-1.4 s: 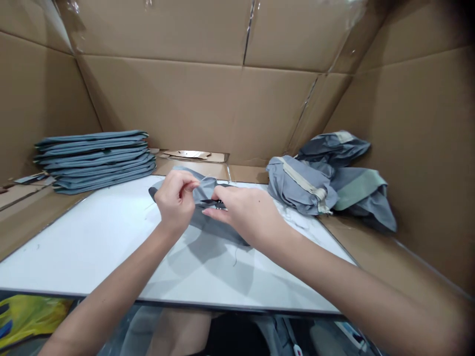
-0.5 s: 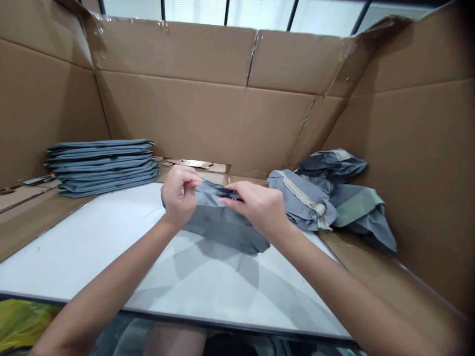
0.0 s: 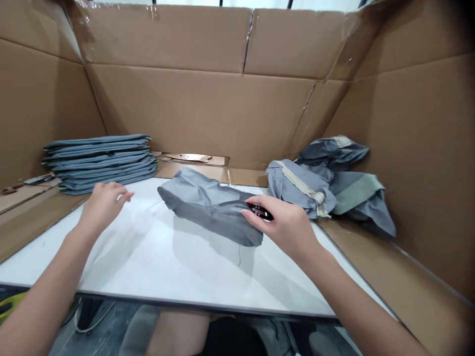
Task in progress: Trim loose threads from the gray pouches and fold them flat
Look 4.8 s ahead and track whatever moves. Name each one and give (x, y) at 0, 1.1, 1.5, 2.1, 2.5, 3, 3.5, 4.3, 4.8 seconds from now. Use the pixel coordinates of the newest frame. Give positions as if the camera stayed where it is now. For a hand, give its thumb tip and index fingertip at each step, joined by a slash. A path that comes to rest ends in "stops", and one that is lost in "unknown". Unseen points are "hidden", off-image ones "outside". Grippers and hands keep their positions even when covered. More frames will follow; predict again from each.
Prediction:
black thread snips: (258, 211) (230, 212) (226, 203) (222, 204) (226, 202) (228, 199) (227, 202) (227, 202) (223, 204)
left hand: (133, 191)/(129, 198) (199, 195)/(200, 202) stops
right hand: (245, 213)/(248, 207) (222, 213)/(230, 211) (209, 206)/(218, 211) (210, 209)/(214, 211) (213, 206)/(216, 210) (213, 205)/(217, 210) (212, 207)/(215, 211) (213, 206)/(216, 210) (210, 209)/(218, 214)

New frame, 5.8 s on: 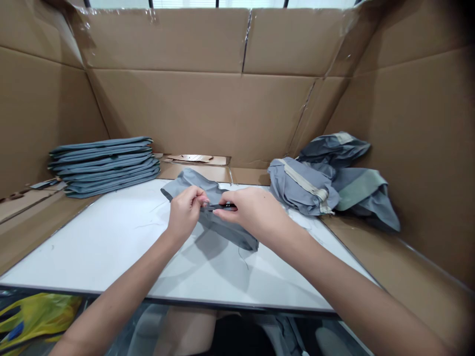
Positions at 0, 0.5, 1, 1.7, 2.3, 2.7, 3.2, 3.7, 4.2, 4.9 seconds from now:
gray zippered pouch with green strap: (210, 212) (208, 209) (211, 210) (210, 209) (225, 189) (233, 205) (235, 205) (231, 213) (230, 220) (228, 227)
black thread snips: (224, 207) (213, 210) (230, 205) (242, 238) (272, 168) (281, 182) (282, 183) (279, 190) (281, 195) (277, 195)
left hand: (200, 195)/(204, 203) (202, 197)/(205, 207) (196, 194)/(199, 203) (148, 204)/(138, 205) (209, 224)/(211, 228) (226, 218)/(230, 256) (155, 204)/(158, 209) (168, 217)/(175, 210) (183, 183)/(185, 176) (186, 181)/(182, 188)
right hand: (217, 211)/(222, 209) (217, 215)/(228, 215) (223, 210)/(233, 207) (256, 230)/(246, 234) (253, 173)/(258, 180) (261, 184)/(265, 191) (264, 187)/(269, 193) (263, 192)/(266, 195) (264, 200)/(267, 200) (263, 199)/(264, 202)

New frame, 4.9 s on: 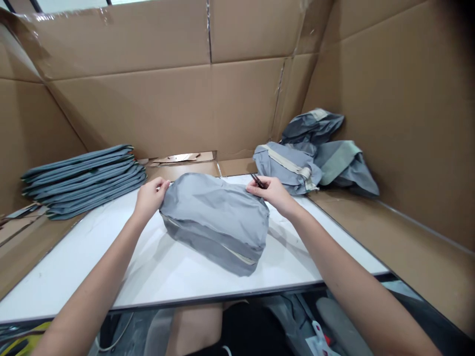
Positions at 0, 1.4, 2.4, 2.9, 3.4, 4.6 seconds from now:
gray zippered pouch with green strap: (216, 222) (222, 229) (223, 229) (220, 229) (217, 231) (182, 220)
black thread snips: (258, 182) (185, 184) (181, 179) (233, 162) (263, 190) (236, 198)
left hand: (169, 183)/(167, 191) (175, 197)/(175, 198) (175, 199)/(174, 201) (152, 195)/(150, 197) (187, 196)/(185, 191) (147, 180)/(149, 171)
right hand: (245, 189)/(248, 191) (179, 191)/(184, 191) (176, 181)/(182, 182) (219, 166)/(229, 171) (252, 194)/(263, 204) (225, 204)/(227, 205)

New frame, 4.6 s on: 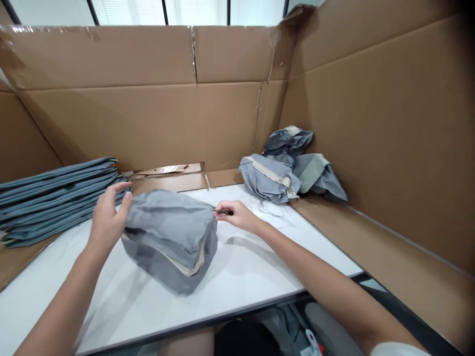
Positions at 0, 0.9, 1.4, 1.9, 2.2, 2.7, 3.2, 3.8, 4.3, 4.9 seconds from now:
gray zippered pouch with green strap: (171, 237) (187, 197) (199, 197) (200, 191) (201, 193) (185, 200) (169, 198) (172, 195) (157, 188) (166, 200)
black thread snips: (225, 211) (243, 203) (252, 189) (244, 198) (245, 196) (182, 251) (190, 211) (252, 179) (241, 195) (231, 208)
left hand: (132, 196)/(134, 186) (188, 157)/(188, 158) (148, 201)/(150, 192) unknown
right hand: (214, 217)/(216, 217) (241, 198)/(234, 176) (239, 187)/(248, 195) (233, 193)/(244, 203) (239, 189)/(244, 195) (177, 231)/(184, 243) (190, 218)/(189, 201) (242, 176)/(241, 182) unknown

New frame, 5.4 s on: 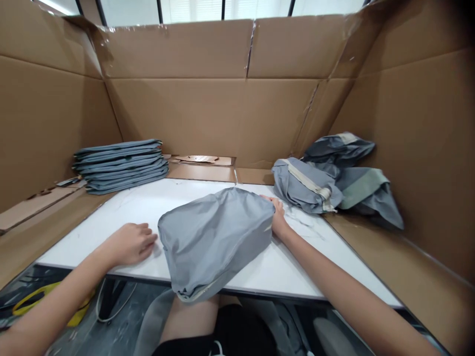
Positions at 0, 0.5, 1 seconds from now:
gray zippered pouch with green strap: (215, 240) (214, 234) (198, 183)
left hand: (153, 241)/(148, 247) (189, 304)/(177, 319) (179, 200)/(155, 202)
right hand: (262, 206)/(260, 196) (191, 301)/(195, 271) (196, 200)/(196, 205)

